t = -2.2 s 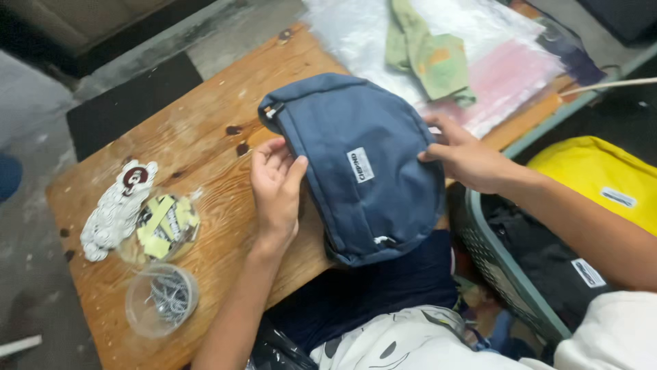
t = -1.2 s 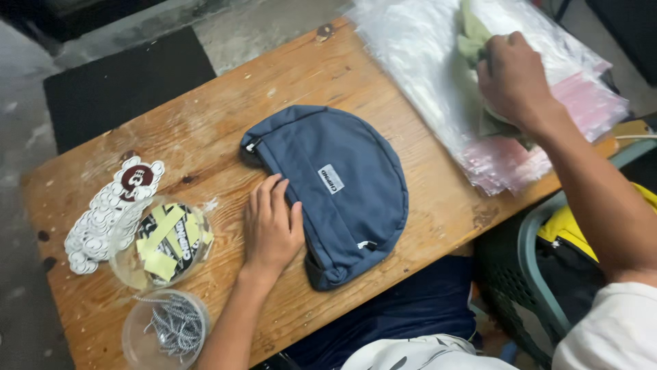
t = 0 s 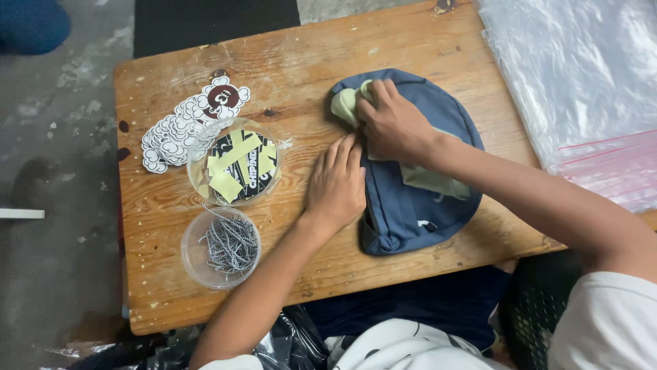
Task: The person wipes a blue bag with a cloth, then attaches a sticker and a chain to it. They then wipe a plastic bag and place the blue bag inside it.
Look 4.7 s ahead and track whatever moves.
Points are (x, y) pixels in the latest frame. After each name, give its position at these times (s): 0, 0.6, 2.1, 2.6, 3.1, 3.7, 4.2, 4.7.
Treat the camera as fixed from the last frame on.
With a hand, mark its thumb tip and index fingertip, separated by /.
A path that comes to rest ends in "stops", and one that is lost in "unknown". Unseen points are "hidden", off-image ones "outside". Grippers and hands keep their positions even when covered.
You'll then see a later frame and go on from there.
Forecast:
green cloth: (406, 154) (418, 171) (432, 196) (462, 179) (440, 209) (506, 191) (472, 143) (436, 123)
left hand: (362, 172)/(360, 143) (367, 175)/(358, 149) (379, 138)/(377, 153) (382, 144)/(377, 152) (387, 144)/(378, 151) (410, 178)/(389, 149) (397, 170)/(390, 148) (379, 162)/(378, 157)
right hand: (367, 127)/(364, 110) (390, 136)/(370, 110) (411, 178)/(401, 167) (453, 153)/(429, 135) (435, 215)/(414, 206) (488, 172)/(487, 153) (444, 89)/(438, 64) (393, 65)/(393, 58)

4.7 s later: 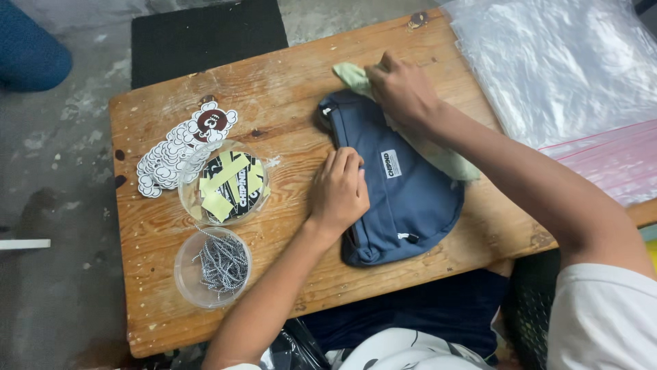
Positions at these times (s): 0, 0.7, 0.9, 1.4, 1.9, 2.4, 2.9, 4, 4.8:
green cloth: (416, 132) (464, 162) (471, 239) (525, 179) (507, 176) (461, 143) (489, 246) (481, 276) (409, 195)
left hand: (362, 174)/(360, 169) (353, 175)/(366, 156) (352, 174)/(366, 157) (466, 145)/(434, 157) (438, 142)/(434, 157) (437, 140)/(423, 160) (454, 145)/(433, 159) (440, 185)/(446, 193) (343, 193)/(342, 166)
right hand: (370, 80)/(370, 73) (438, 143)/(446, 128) (439, 249)/(440, 236) (551, 130)/(530, 121) (504, 133)/(513, 117) (415, 92)/(426, 93) (490, 229)/(470, 215) (463, 244)/(446, 222) (351, 148)/(348, 136)

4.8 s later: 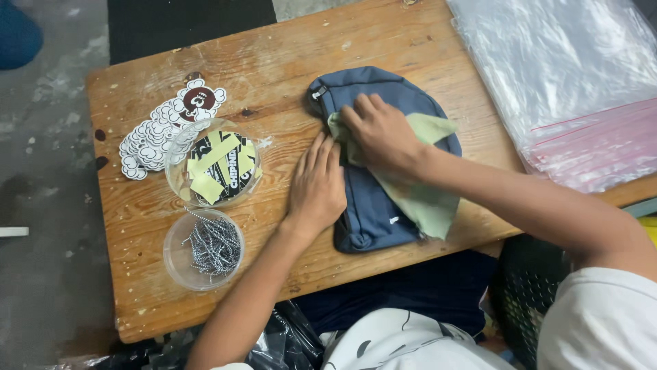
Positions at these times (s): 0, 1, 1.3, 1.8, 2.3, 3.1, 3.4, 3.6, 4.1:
blue fabric bag: (388, 159) (389, 160) (405, 115) (393, 167) stops
green cloth: (406, 175) (455, 194) (465, 143) (427, 114) (380, 96) (418, 109) (446, 163) (455, 250) (379, 252)
left hand: (339, 173)/(338, 145) (357, 179)/(367, 165) (337, 192)/(364, 140) (350, 148)/(332, 161) (349, 153)/(344, 135) (353, 152)/(349, 135) (354, 153)/(350, 137) (354, 155)/(351, 138) (347, 158)/(352, 135)
right hand: (347, 126)/(344, 114) (454, 176)/(437, 161) (498, 94)/(500, 85) (465, 79)/(469, 44) (391, 114)/(381, 86) (422, 136)/(411, 119) (449, 194)/(449, 176) (448, 249)/(431, 252) (394, 277)/(370, 259)

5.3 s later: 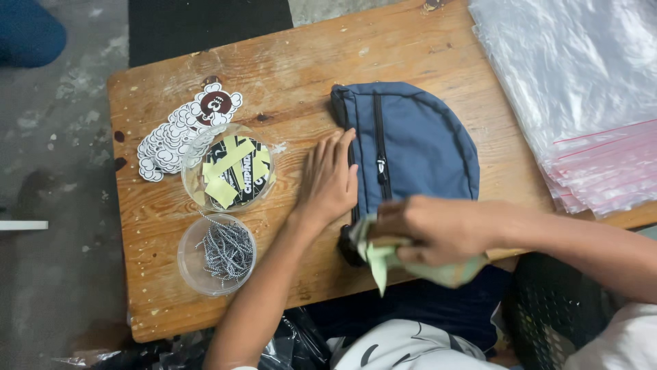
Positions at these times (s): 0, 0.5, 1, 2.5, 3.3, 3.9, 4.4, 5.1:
blue fabric bag: (409, 166) (409, 166) (409, 166) (409, 166) (411, 179) (412, 179) (402, 132) (400, 177)
green cloth: (406, 257) (362, 135) (421, 156) (396, 240) (453, 133) (377, 173) (424, 130) (597, 94)
left hand: (353, 167)/(354, 131) (353, 172)/(352, 144) (385, 179)/(386, 150) (393, 187)/(394, 151) (390, 182)/(395, 150) (315, 148)/(346, 123) (311, 180)/(324, 152) (407, 219)/(424, 192)
right hand: (395, 261)/(370, 242) (372, 152)/(369, 136) (427, 170)/(415, 139) (406, 253)/(401, 235) (457, 159)/(452, 135) (359, 209)/(376, 174) (413, 153)/(414, 121) (577, 113)/(606, 78)

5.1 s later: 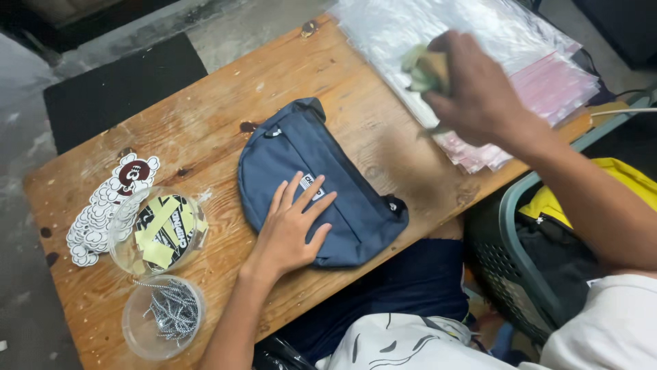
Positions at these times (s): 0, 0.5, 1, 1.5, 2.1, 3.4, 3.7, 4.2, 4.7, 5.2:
green cloth: (429, 74) (481, 62) stops
skull and crossbones sticker: (133, 173) (133, 173) (133, 173) (133, 173) (133, 173) (319, 164) (334, 199) stops
small metal ball chain: hidden hidden hidden (133, 295) (107, 162) (369, 158) (340, 182) (336, 187) (336, 187) (345, 181)
left hand: (328, 224)/(336, 195) (193, 260)/(192, 238) (55, 328)/(84, 301) (38, 314)/(61, 285) (84, 231)/(101, 222) (305, 168)/(298, 161) (328, 197)/(320, 173) (328, 197)/(320, 173) (329, 197)/(323, 173) (316, 194)/(326, 174)
right hand: (425, 93)/(434, 59) (312, 136)/(307, 115) (178, 282)/(161, 276) (121, 295)/(121, 291) (96, 163)/(101, 151) (360, 138)/(353, 139) (343, 184)/(336, 176) (338, 191)/(331, 190) (348, 185)/(333, 184) (350, 173)/(348, 177)

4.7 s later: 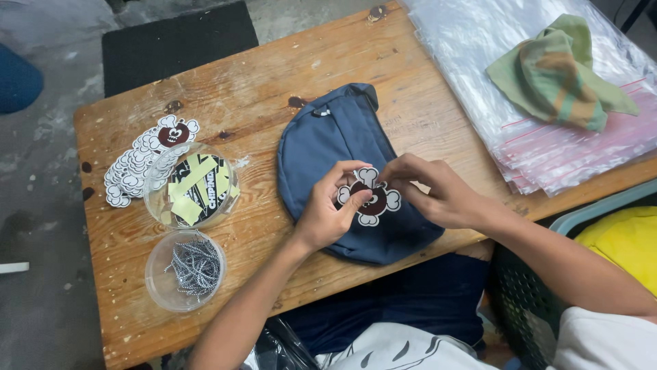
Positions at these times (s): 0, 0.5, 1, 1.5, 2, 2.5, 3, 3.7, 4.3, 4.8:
skull and crossbones sticker: (369, 197) (366, 200) (387, 219) (398, 220) (389, 209) stops
small metal ball chain: (381, 181) (390, 176) (402, 193) (409, 186) (425, 193) stops
left hand: (372, 189)/(371, 163) (360, 183)/(375, 165) (384, 209)/(393, 189) (398, 183)/(414, 173) (417, 202)/(418, 195) (419, 202)/(419, 195) (422, 197)/(422, 197) (421, 200)/(424, 200) (418, 200)/(420, 203) (421, 200)/(419, 203)
right hand: (394, 181)/(379, 177) (398, 169)/(394, 173) (413, 205)/(414, 200) (415, 199)/(417, 197) (434, 179)/(427, 177) (430, 192)/(431, 190) (429, 206)/(434, 193) (436, 194)/(435, 183) stops

